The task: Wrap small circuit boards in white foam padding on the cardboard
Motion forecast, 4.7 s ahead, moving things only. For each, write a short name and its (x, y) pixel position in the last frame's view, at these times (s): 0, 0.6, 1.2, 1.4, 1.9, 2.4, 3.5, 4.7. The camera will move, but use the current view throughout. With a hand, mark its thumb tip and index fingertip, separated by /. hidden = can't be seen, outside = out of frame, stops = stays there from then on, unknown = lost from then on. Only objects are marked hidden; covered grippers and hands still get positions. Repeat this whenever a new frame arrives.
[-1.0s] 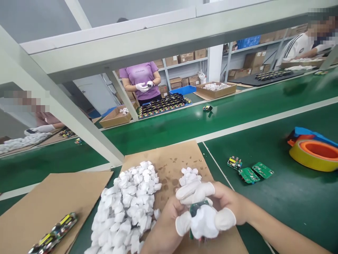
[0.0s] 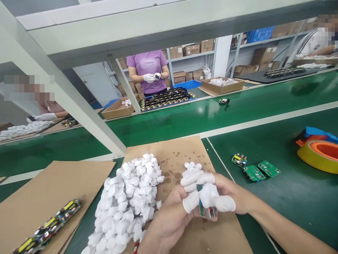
small circuit board with white foam padding: (207, 198) (209, 198) (210, 200) (209, 200) (210, 198) (219, 219) (218, 212) (215, 213)
left hand: (203, 192)/(213, 190) (215, 199)/(218, 191) (217, 198)/(218, 194) (216, 197)/(217, 185) (212, 199)/(214, 188) (232, 241)/(221, 192) (224, 232)/(219, 197) (218, 219)/(223, 209)
right hand: (218, 206)/(186, 187) (212, 198)/(200, 203) (217, 206)/(195, 205) (209, 213)/(202, 207) (202, 222)/(194, 208) (231, 218)/(206, 226) (231, 234)/(198, 210) (230, 220)/(198, 209)

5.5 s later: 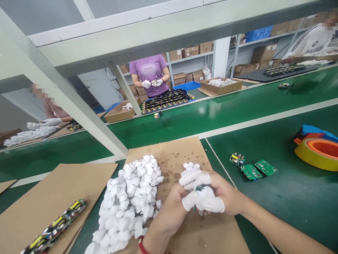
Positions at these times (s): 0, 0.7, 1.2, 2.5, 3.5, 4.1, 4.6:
small circuit board with white foam padding: (204, 196) (200, 190) (201, 195) (193, 193) (185, 214) (177, 200) (183, 126)
left hand: (202, 192)/(211, 187) (196, 182)/(204, 191) (197, 190)/(204, 201) (194, 181)/(201, 184) (196, 199)/(205, 189) (188, 179)/(193, 182) (171, 171)/(185, 171)
right hand: (199, 206)/(188, 200) (196, 203)/(183, 182) (205, 194)/(183, 181) (198, 200)/(192, 188) (202, 201)/(188, 182) (195, 189)/(189, 163) (191, 127)/(194, 118)

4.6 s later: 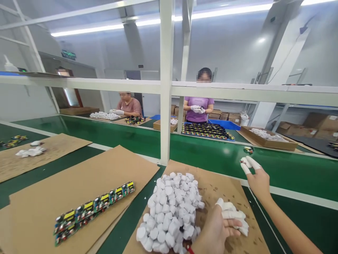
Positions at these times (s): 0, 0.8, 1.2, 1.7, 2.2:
small circuit board with white foam padding: (245, 162) (254, 172) stops
small circuit board with yellow transformer: (295, 235) (295, 235) (277, 219) (229, 202) (218, 197)
left hand: (217, 199)/(232, 207) (232, 216)/(235, 210) (240, 219)/(243, 212) (225, 192)/(228, 190) (216, 193)/(218, 193)
right hand: (245, 165)/(246, 159) (283, 221)/(271, 203) (272, 222)/(274, 218) (248, 190)/(241, 201) (231, 217)/(230, 221)

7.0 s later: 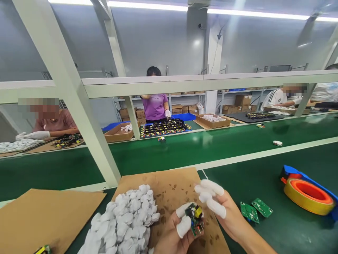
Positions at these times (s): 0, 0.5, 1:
small circuit board with yellow transformer: (195, 219) (198, 229) (200, 231)
white foam pad: (204, 196) (202, 220) (210, 234)
left hand: (190, 219)/(193, 206) (193, 227)/(200, 216) (199, 235)/(198, 221)
right hand: (207, 201)/(200, 185) (213, 235)/(202, 218) (220, 233)/(206, 224)

